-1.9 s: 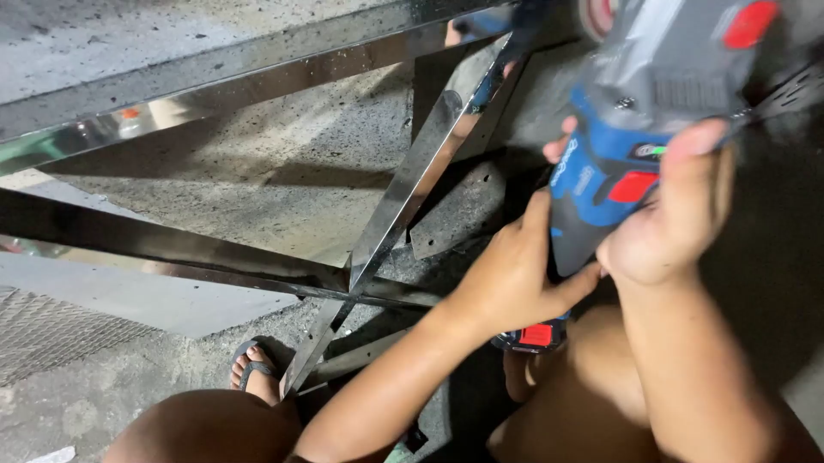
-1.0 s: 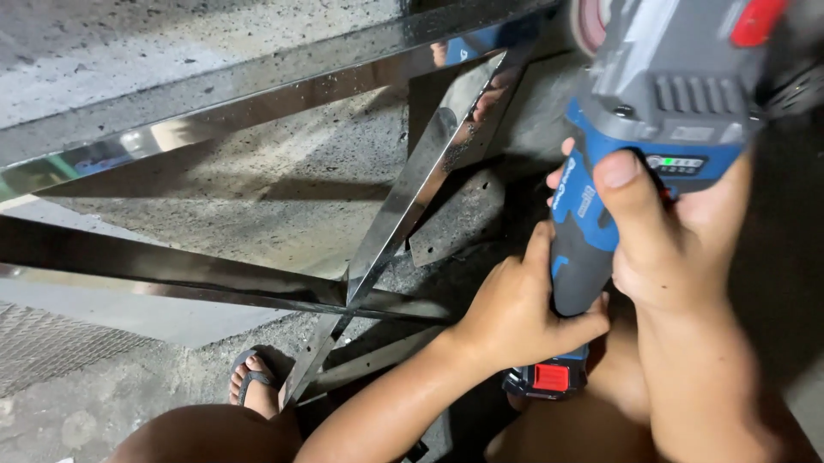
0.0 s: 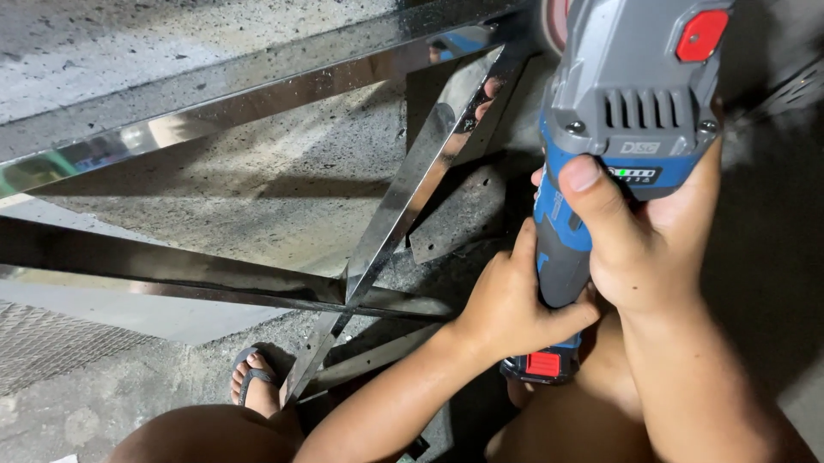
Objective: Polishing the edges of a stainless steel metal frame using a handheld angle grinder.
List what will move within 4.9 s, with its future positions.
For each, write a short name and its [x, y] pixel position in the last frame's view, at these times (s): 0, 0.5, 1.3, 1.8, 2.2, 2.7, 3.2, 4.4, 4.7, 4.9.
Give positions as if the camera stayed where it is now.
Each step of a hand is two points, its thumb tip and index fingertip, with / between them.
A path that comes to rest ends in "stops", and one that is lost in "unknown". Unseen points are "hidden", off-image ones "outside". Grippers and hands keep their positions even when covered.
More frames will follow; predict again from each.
blue and gray cordless angle grinder: [612, 165] [590, 174] [606, 165] [613, 175] [624, 170] [599, 175] [590, 180] [610, 168] [581, 185] [582, 184]
left hand: [593, 301]/[553, 222] [577, 296]/[539, 214] [578, 295]/[542, 213] [576, 299]/[532, 221] [592, 301]/[551, 225] [584, 299]/[541, 221] [582, 300]/[534, 213] [581, 296]/[543, 230] [574, 294]/[532, 210] [574, 297]/[530, 210]
right hand: [575, 167]/[632, 96] [548, 182]/[620, 90] [567, 171]/[617, 110] [520, 206]/[698, 85] [550, 177]/[762, 49] [527, 182]/[720, 45] [520, 187]/[708, 52] [535, 170]/[737, 50] [509, 191]/[712, 54] [508, 195]/[710, 55]

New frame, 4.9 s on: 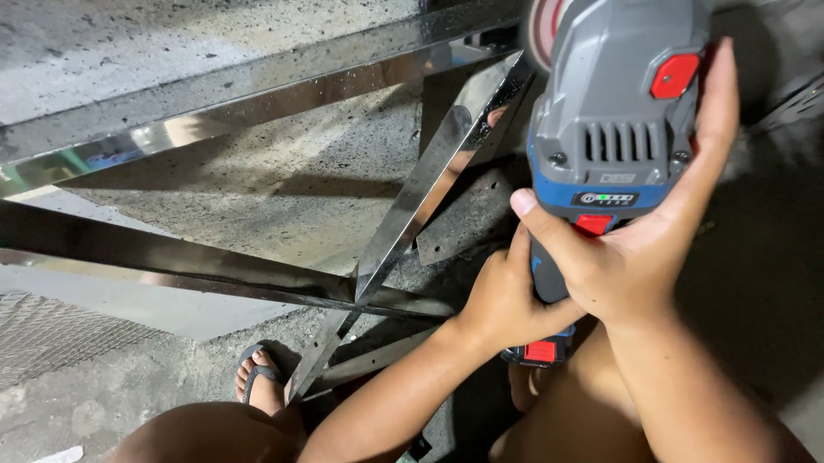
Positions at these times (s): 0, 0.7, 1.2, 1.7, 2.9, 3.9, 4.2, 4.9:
blue and gray cordless angle grinder: [596, 185] [627, 164] [628, 165] [617, 177] [636, 162] [606, 178] [601, 183] [591, 188]
left hand: [585, 297]/[542, 211] [593, 295]/[556, 231] [595, 290]/[552, 231] [593, 293]/[552, 231] [593, 292]/[551, 225] [587, 292]/[545, 218] [586, 289]/[540, 204] [580, 294]/[539, 219]
right hand: [524, 193]/[729, 59] [559, 168]/[703, 97] [557, 176]/[695, 89] [547, 182]/[689, 86] [554, 166]/[766, 41] [532, 188]/[737, 53] [530, 191]/[725, 53] [520, 199]/[714, 55]

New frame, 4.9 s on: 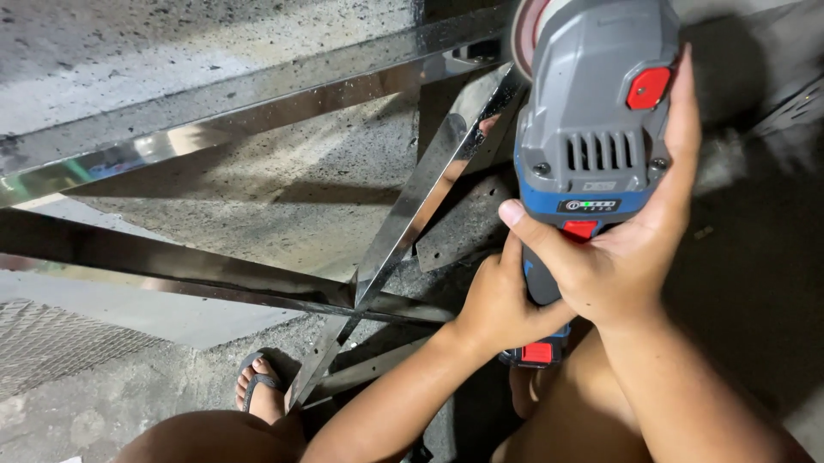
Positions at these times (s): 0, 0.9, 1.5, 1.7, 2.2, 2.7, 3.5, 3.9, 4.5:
blue and gray cordless angle grinder: [582, 192] [585, 190] [601, 179] [601, 180] [633, 174] [612, 169] [604, 169] [605, 170] [586, 182]
left hand: [575, 297]/[534, 223] [577, 296]/[533, 217] [584, 297]/[548, 228] [583, 298]/[538, 224] [593, 304]/[550, 214] [582, 297]/[550, 207] [583, 293]/[551, 220] [585, 293]/[540, 225] [582, 291]/[545, 213]
right hand: [512, 202]/[691, 63] [513, 202]/[692, 59] [525, 183]/[722, 56] [536, 212]/[691, 82] [714, 171]/[590, 143] [651, 156]/[628, 111] [649, 155]/[653, 92] [652, 154]/[626, 111] [625, 169]/[613, 110]

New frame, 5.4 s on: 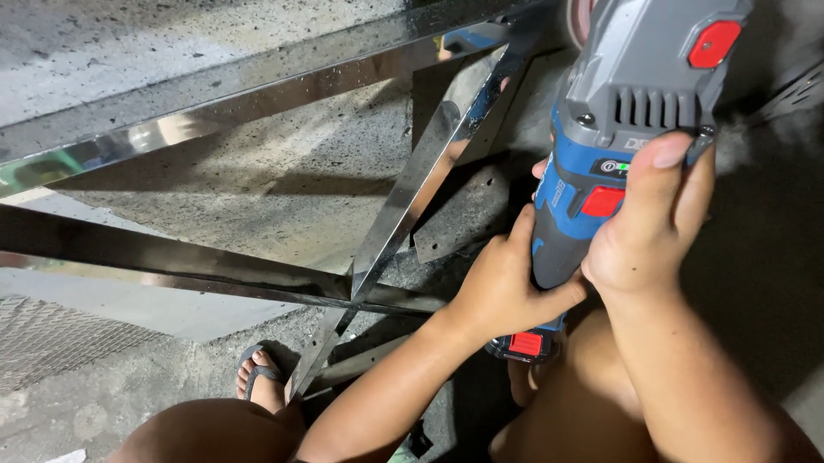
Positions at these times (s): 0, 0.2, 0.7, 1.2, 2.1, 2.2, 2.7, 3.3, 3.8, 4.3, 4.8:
blue and gray cordless angle grinder: [615, 154] [608, 156] [610, 159] [594, 170] [610, 162] [602, 166] [610, 163] [609, 163] [587, 174] stops
right hand: [667, 140]/[665, 80] [651, 141]/[663, 82] [652, 143]/[630, 94] [639, 158]/[625, 94] [659, 149]/[644, 91] [651, 152]/[633, 98] [663, 147]/[647, 87] [662, 149]/[648, 87] [635, 162]/[623, 94] [638, 156]/[635, 88] [640, 154]/[628, 87]

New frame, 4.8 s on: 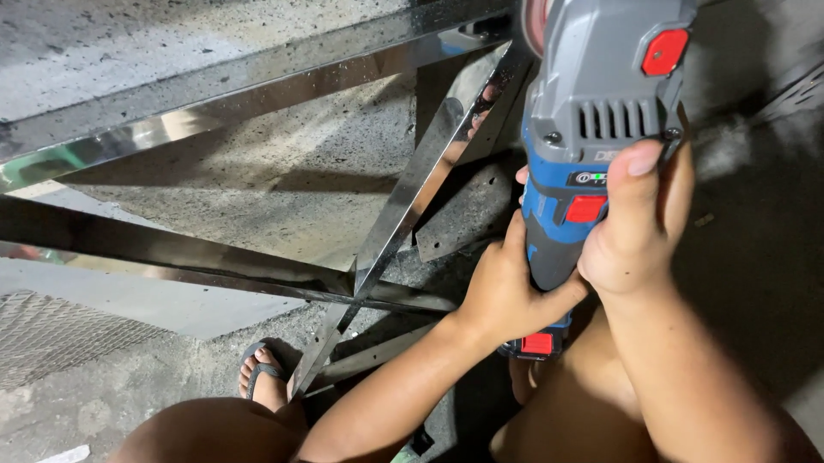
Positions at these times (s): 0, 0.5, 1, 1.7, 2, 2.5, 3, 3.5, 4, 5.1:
blue and gray cordless angle grinder: [590, 165] [586, 168] [591, 165] [597, 159] [574, 173] [606, 155] [579, 170] [635, 154] [613, 152] [615, 154]
right hand: [639, 149]/[627, 83] [629, 153]/[626, 84] [646, 154]/[566, 130] [650, 144]/[671, 71] [625, 160]/[639, 76] [663, 136]/[660, 69] [633, 158]/[656, 73] [707, 141]/[703, 74] [673, 136]/[675, 79] [673, 133]/[677, 75]

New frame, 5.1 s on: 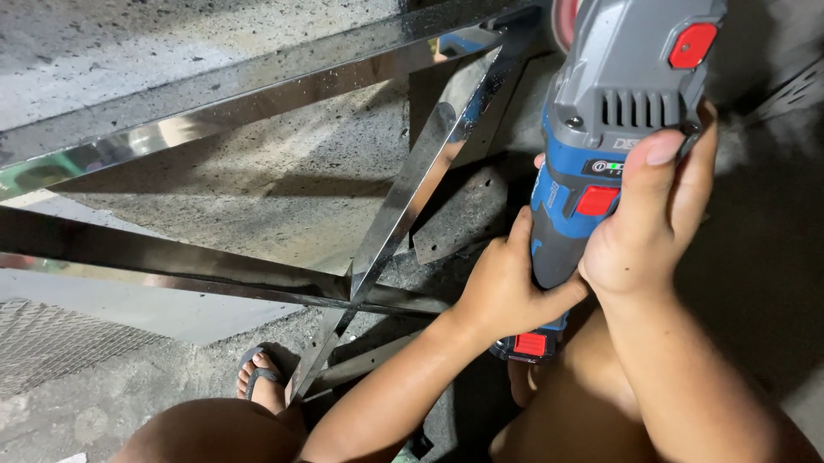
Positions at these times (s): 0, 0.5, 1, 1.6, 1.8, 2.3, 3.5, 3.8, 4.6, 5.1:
blue and gray cordless angle grinder: [606, 156] [602, 166] [601, 164] [589, 169] [601, 162] [575, 176] [589, 167] [591, 164] [631, 158] [604, 159]
right hand: [661, 135]/[665, 77] [655, 152]/[653, 84] [652, 148]/[660, 87] [634, 154]/[631, 93] [653, 146]/[649, 87] [621, 165]/[623, 96] [640, 148]/[638, 78] [643, 145]/[639, 85] [547, 169]/[780, 44] [531, 160]/[724, 39]

